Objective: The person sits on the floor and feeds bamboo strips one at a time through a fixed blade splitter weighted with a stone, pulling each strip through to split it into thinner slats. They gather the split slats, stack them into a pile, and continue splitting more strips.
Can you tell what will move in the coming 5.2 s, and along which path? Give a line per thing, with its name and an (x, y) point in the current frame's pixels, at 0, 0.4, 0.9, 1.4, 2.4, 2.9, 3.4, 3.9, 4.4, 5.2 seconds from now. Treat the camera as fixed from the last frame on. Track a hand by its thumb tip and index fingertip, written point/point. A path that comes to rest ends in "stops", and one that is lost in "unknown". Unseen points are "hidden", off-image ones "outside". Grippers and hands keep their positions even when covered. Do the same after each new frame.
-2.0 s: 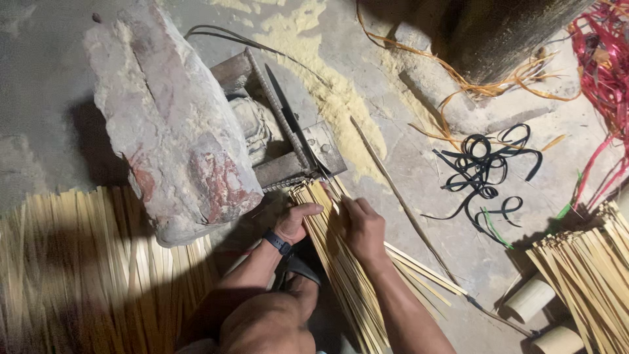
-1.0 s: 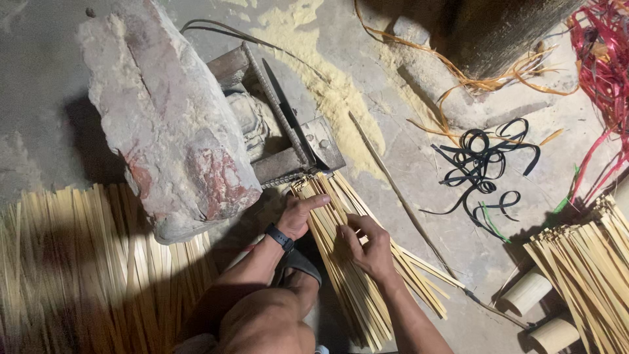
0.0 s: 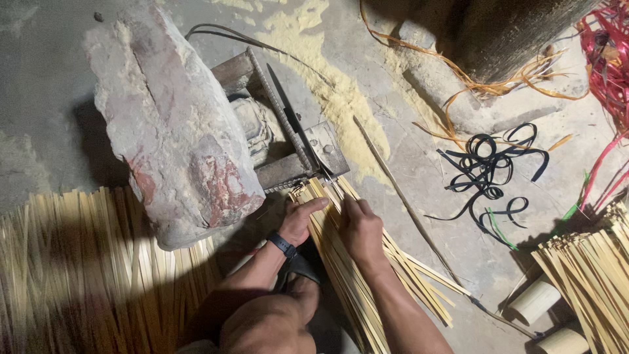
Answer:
thin bamboo strip: hidden (362, 239) (363, 248) (370, 250) hidden hidden hidden hidden hidden hidden
right hand: (344, 205)/(344, 196) (357, 228)/(359, 210) (331, 204)/(337, 188) (353, 220)/(354, 213) (332, 198)/(333, 183) (351, 214)/(348, 205) (353, 232)/(354, 220) (345, 213)/(343, 199) (334, 202)/(339, 188) (349, 208)/(346, 202)

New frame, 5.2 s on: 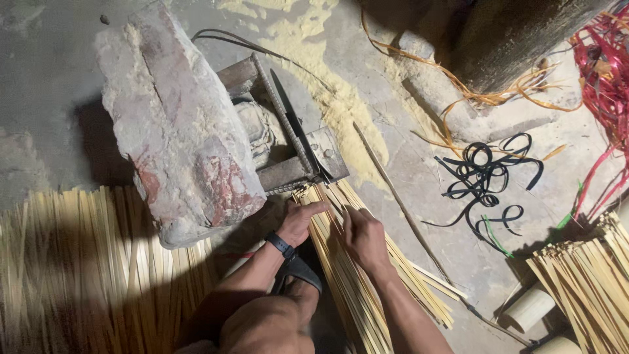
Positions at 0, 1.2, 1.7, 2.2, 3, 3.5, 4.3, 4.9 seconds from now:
bundle of bamboo strips: (342, 271) (338, 275) (337, 270) (339, 273) (338, 273) (334, 271) (330, 274) (308, 260)
left hand: (327, 202)/(331, 200) (326, 201)/(330, 197) (326, 202)/(329, 198) (332, 203)/(338, 199) (329, 199)/(335, 196) (327, 205)/(330, 201) (320, 203)/(326, 199) (298, 198)/(301, 190)
right hand: (346, 213)/(344, 207) (340, 213)/(343, 214) (331, 206)/(336, 190) (355, 231)/(352, 225) (345, 236)/(344, 232) (342, 218)/(344, 205) (345, 223)/(343, 205) (324, 232)/(328, 226)

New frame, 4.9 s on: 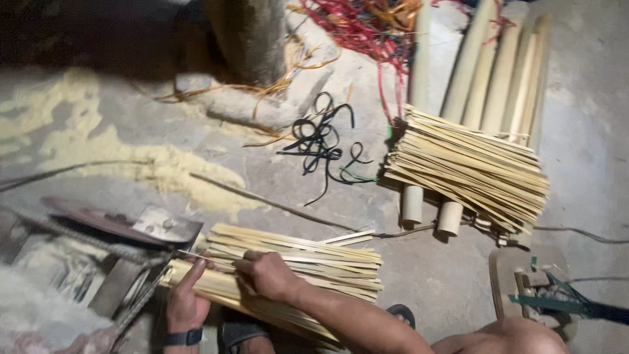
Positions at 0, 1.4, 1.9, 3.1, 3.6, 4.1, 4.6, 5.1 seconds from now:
bundle of bamboo strips: (251, 305) (271, 298) stops
left hand: (201, 266)/(199, 256) (217, 258)/(218, 249) (219, 253)/(218, 249) (224, 257)/(227, 249) (220, 253)/(223, 246) (223, 256)/(225, 249) (224, 252)/(229, 244) (220, 252)/(226, 246)
right hand: (237, 276)/(237, 268) (247, 255)/(245, 252) (247, 258)/(242, 244) (242, 248)/(232, 243) (236, 263)/(235, 247) (254, 255)/(250, 248) (250, 255)/(244, 244) (219, 249)/(216, 241)

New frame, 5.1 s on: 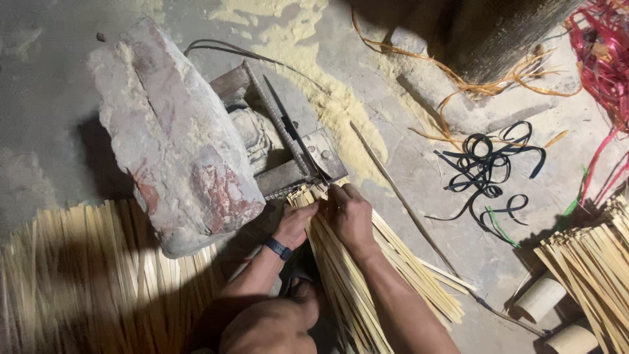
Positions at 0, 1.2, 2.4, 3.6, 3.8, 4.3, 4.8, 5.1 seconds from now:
right hand: (329, 200)/(331, 192) (345, 237)/(345, 237) (350, 229)/(347, 221) (348, 215)/(346, 204) (333, 202)/(333, 191) (349, 220)/(347, 209) (351, 233)/(352, 219) (356, 229)/(354, 220)

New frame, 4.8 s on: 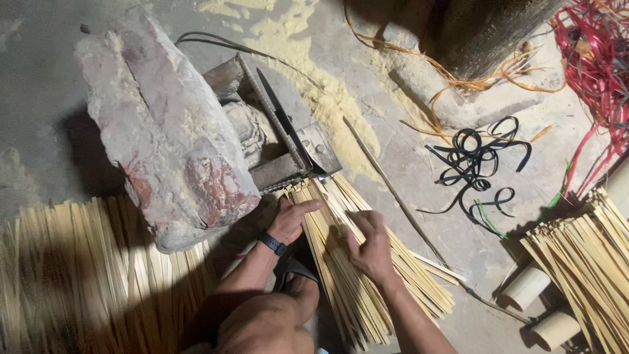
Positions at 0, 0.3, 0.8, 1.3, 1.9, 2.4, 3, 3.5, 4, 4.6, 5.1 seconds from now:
left hand: (320, 202)/(312, 198) (316, 202)/(320, 190) (320, 203)/(320, 197) (326, 199)/(325, 196) (317, 196)/(318, 193) (318, 197)/(322, 193) (325, 198)/(323, 201) (319, 200)/(311, 190) (327, 197)/(315, 198) (317, 199)/(321, 200) (326, 194)/(329, 199)
right hand: (344, 227)/(345, 213) (350, 223)/(348, 214) (324, 194)/(329, 197) (344, 228)/(343, 217) (339, 208)/(338, 199) (347, 218)/(347, 207) (347, 218)/(349, 201) (332, 202)/(329, 196) (342, 227)/(341, 218) (343, 212)/(341, 199) (349, 221)/(349, 207)

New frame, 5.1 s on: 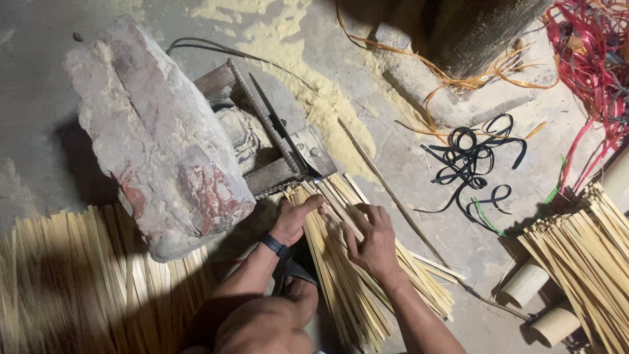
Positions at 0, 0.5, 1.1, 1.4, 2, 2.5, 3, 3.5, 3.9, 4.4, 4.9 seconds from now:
bundle of bamboo strips: (330, 267) (327, 270) (328, 267) (304, 262) (290, 244) (295, 262) (312, 275) (329, 269) stops
left hand: (323, 196)/(326, 201) (316, 199)/(306, 197) (315, 199)/(317, 190) (300, 208)/(298, 199) (279, 194)/(278, 181) (282, 199)/(283, 189) (297, 205)/(297, 192) (316, 198)/(318, 196) (315, 200)/(287, 197) (319, 200)/(304, 195) (314, 199)/(312, 192)
right hand: (347, 223)/(346, 209) (320, 204)/(323, 193) (323, 207)/(325, 199) (329, 232)/(332, 219) (310, 215)/(314, 214) (310, 218)/(319, 208) (309, 210)/(317, 201) (340, 229)/(335, 218) (322, 202)/(324, 203) (340, 226)/(340, 213) (331, 211)/(329, 204)

